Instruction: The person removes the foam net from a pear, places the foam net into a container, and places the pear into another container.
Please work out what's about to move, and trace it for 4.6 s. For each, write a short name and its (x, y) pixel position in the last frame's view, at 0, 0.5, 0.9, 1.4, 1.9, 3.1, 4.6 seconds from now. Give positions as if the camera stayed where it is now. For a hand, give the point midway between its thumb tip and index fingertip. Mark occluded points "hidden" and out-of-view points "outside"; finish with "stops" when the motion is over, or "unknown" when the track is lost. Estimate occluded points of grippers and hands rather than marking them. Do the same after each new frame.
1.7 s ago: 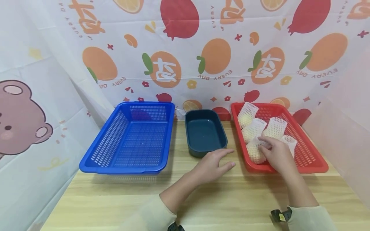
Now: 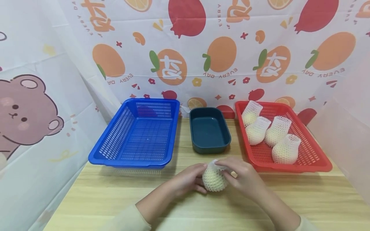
yellow pear: (214, 179) (207, 177) stops
white foam net: (214, 176) (207, 173) (208, 172) (208, 174) (208, 172) (210, 130) (202, 138)
left hand: (200, 168) (192, 163) (195, 163) (197, 165) (198, 163) (188, 125) (194, 140)
right hand: (209, 169) (198, 165) (198, 164) (204, 168) (203, 165) (208, 131) (196, 137)

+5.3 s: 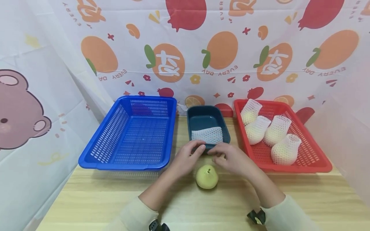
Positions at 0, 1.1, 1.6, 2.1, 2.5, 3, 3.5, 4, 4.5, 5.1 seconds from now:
yellow pear: (207, 177) (211, 172) (206, 162) (194, 156) (157, 141) (154, 153) (154, 155) stops
left hand: (196, 144) (209, 168) (199, 156) (189, 151) (152, 136) (148, 151) (149, 154) (150, 152) (155, 143) (187, 156)
right hand: (201, 157) (204, 164) (202, 155) (194, 155) (208, 158) (239, 157) (239, 157) (254, 149) (284, 137) (280, 143)

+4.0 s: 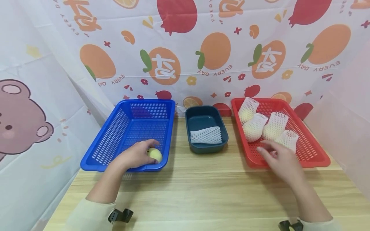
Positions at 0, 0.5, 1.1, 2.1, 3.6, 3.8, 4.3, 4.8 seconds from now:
yellow pear: (283, 146) (281, 149) (281, 150) (243, 157) (208, 181) stops
white foam net: (287, 141) (283, 146) (281, 147) (246, 154) (209, 177) (209, 175) (208, 168) (210, 147)
left hand: (148, 153) (153, 144) (184, 155) (201, 165) (198, 168) (199, 166) (196, 158) (197, 158)
right hand: (250, 146) (281, 133) (277, 139) (242, 148) (204, 167) (202, 165) (198, 158) (204, 148)

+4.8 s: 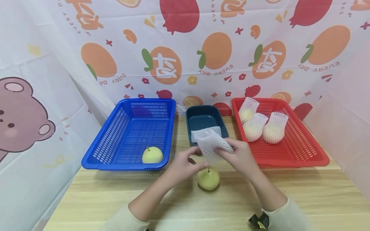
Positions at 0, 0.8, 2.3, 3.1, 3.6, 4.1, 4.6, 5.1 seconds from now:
yellow pear: (209, 179) (207, 180) (206, 180) (194, 157) (182, 143) (163, 137) (131, 147) (133, 155)
white foam net: (212, 146) (198, 112) (197, 121) (202, 121) stops
left hand: (198, 157) (203, 173) (204, 174) (186, 148) (171, 133) (157, 131) (125, 141) (129, 155)
right hand: (205, 147) (194, 114) (189, 122) (185, 133) (173, 142) (166, 144) (152, 166) (151, 166)

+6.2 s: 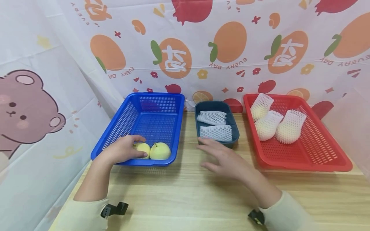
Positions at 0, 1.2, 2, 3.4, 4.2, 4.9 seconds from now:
yellow pear: (288, 132) (288, 132) (298, 131) (219, 172) stops
white foam net: (290, 126) (290, 126) (300, 126) (220, 166) (219, 166) (221, 160)
left hand: (136, 149) (263, 163) (265, 164) (208, 155) (211, 155) (210, 149)
right hand: (189, 156) (287, 113) (294, 121) (209, 159) (210, 157) (207, 160)

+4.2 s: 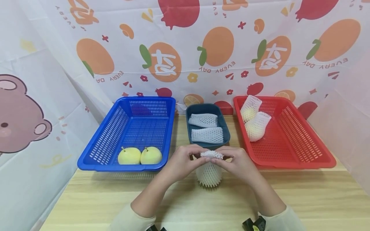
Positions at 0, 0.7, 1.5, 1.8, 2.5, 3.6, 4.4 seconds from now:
white foam net: (209, 169) (211, 163) (207, 144) (223, 128) (209, 113) (202, 128) (206, 131)
left hand: (202, 158) (201, 152) (190, 141) (204, 156) (207, 169) stops
right hand: (201, 160) (198, 163) (206, 149) (220, 133) (205, 116) (190, 136) (200, 159)

